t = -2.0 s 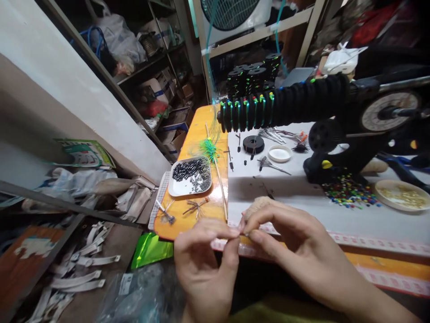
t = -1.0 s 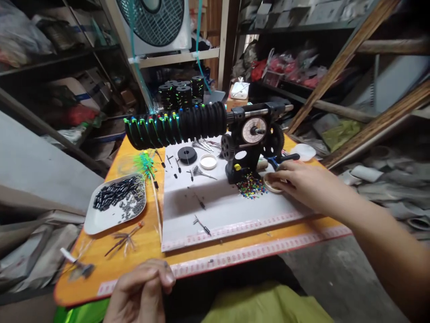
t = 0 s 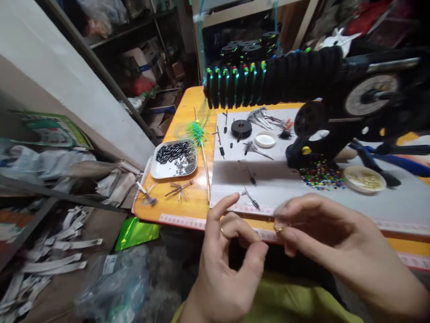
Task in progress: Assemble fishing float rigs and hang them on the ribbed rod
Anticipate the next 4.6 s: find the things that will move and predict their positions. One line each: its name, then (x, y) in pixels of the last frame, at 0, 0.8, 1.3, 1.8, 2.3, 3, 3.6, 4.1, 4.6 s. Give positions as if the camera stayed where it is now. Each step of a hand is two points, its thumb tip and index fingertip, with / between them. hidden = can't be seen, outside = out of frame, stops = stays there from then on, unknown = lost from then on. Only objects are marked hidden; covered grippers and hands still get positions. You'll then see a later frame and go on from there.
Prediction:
small brass swivel: (278, 230) (233, 227) (232, 228) (231, 229) hidden hidden hidden (232, 225) hidden
left hand: (259, 240)/(235, 197) (234, 239)/(225, 179) (226, 233)/(220, 177) (235, 245)/(232, 176) (238, 244)/(239, 177) (237, 240)/(238, 177) (238, 240)/(238, 176) (234, 235)/(234, 175) (243, 239)/(237, 175)
right hand: (280, 230)/(281, 222) (248, 229)/(234, 229) (248, 227)/(242, 229) (232, 239)/(235, 241) (227, 237)/(237, 239) (237, 228)/(235, 231) (233, 229)/(234, 229) (237, 226)/(236, 228) (248, 237)/(242, 233)

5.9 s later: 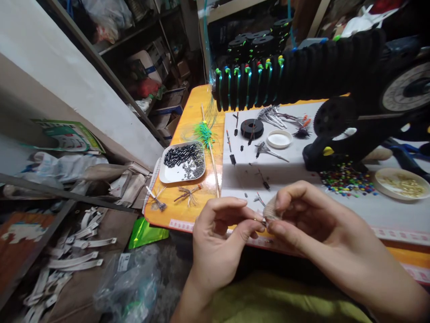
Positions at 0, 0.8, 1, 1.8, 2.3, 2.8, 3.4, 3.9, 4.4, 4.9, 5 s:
left hand: (260, 222)/(247, 208) (252, 218)/(240, 195) (252, 219)/(240, 192) (246, 217)/(276, 188) (238, 203)/(253, 168) (252, 205)/(235, 162) (265, 189)/(286, 170) (241, 182)/(249, 185) (240, 188)/(246, 197) (249, 206)/(258, 212) (249, 208)/(258, 213)
right hand: (267, 218)/(276, 214) (265, 209)/(278, 211) (264, 210)/(277, 211) (257, 204)/(268, 209) (261, 195)/(258, 191) (284, 203)/(284, 204) (299, 186)/(307, 186) (300, 33)/(279, 27) (264, 86)/(278, 56) (284, 209)/(269, 206) (283, 207)/(274, 211)

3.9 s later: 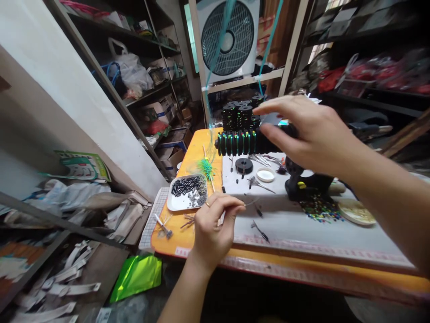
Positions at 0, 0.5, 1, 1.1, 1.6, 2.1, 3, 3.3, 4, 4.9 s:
ribbed rod of black spools: (261, 141) (261, 139) (266, 133) stops
left hand: (239, 207)/(244, 209) (238, 212)/(243, 218) (246, 227)/(253, 232) (246, 229)/(253, 232) (246, 228)/(252, 231) (255, 221)/(258, 222) (249, 217)/(248, 221) (249, 216)/(247, 220) (244, 222)/(249, 222) (248, 226)/(245, 229)
right hand: (260, 130)/(252, 122) (249, 145)/(255, 129) (271, 229)/(259, 225) (270, 228)/(264, 231) (283, 236)/(268, 230) (274, 225)/(261, 221) (261, 217)/(257, 217) (254, 223)/(254, 223) (256, 224)/(252, 225) (262, 224)/(259, 227)

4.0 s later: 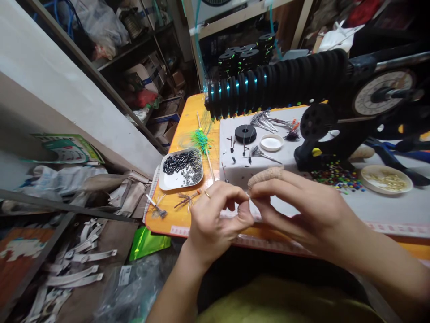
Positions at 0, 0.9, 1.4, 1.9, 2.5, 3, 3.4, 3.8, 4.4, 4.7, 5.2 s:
fishing line rig with black sinker: (226, 178) (227, 183) (227, 181) (227, 182) (237, 181) (234, 184) (233, 185) (229, 177) (235, 180) (240, 181) (243, 181)
left hand: (243, 201)/(248, 203) (247, 207)/(243, 210) (247, 216)/(254, 213) (246, 216)/(248, 217) (253, 222)/(252, 224) (251, 224)/(248, 222) (243, 221)/(241, 221) (226, 214)/(230, 215) (222, 212)/(225, 214) stops
right hand: (257, 205)/(252, 206) (265, 204)/(261, 209) (267, 210)/(265, 218) (260, 210)/(258, 218) (252, 219)/(260, 234) (270, 219)/(253, 221) (258, 217)/(256, 223) (250, 217)/(248, 218) (245, 219)/(243, 217) (248, 219)/(247, 216) (253, 220)/(250, 216)

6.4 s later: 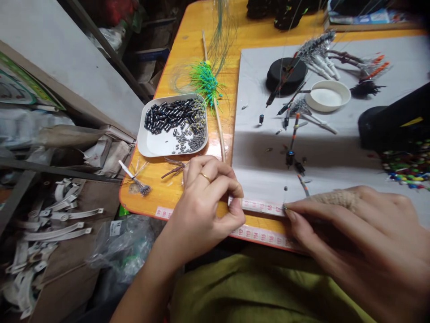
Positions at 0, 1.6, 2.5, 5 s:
fishing line rig with black sinker: (290, 156) (288, 155) (334, 179) (299, 187)
left hand: (232, 196)/(239, 202) (231, 196)/(238, 202) (342, 290)/(366, 258) (305, 273)/(348, 309)

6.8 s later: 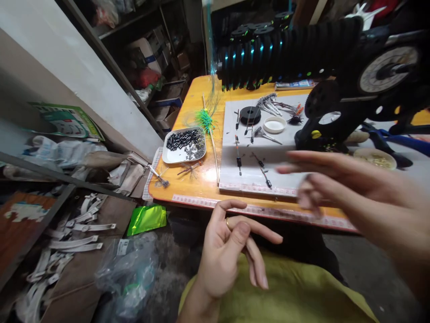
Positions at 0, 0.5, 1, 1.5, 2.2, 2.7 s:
fishing line rig with black sinker: (239, 160) (239, 150) (243, 134) hidden hidden hidden
left hand: (241, 216)/(245, 212) (239, 209)/(231, 215) (251, 173)/(255, 187) (261, 226)/(273, 248) (229, 150)/(249, 171) (233, 184)/(264, 204)
right hand: (311, 185)/(293, 166) (231, 152)/(232, 168) (235, 133)/(221, 150) (242, 149)/(241, 170) (234, 109)/(217, 128) (232, 108)/(255, 129)

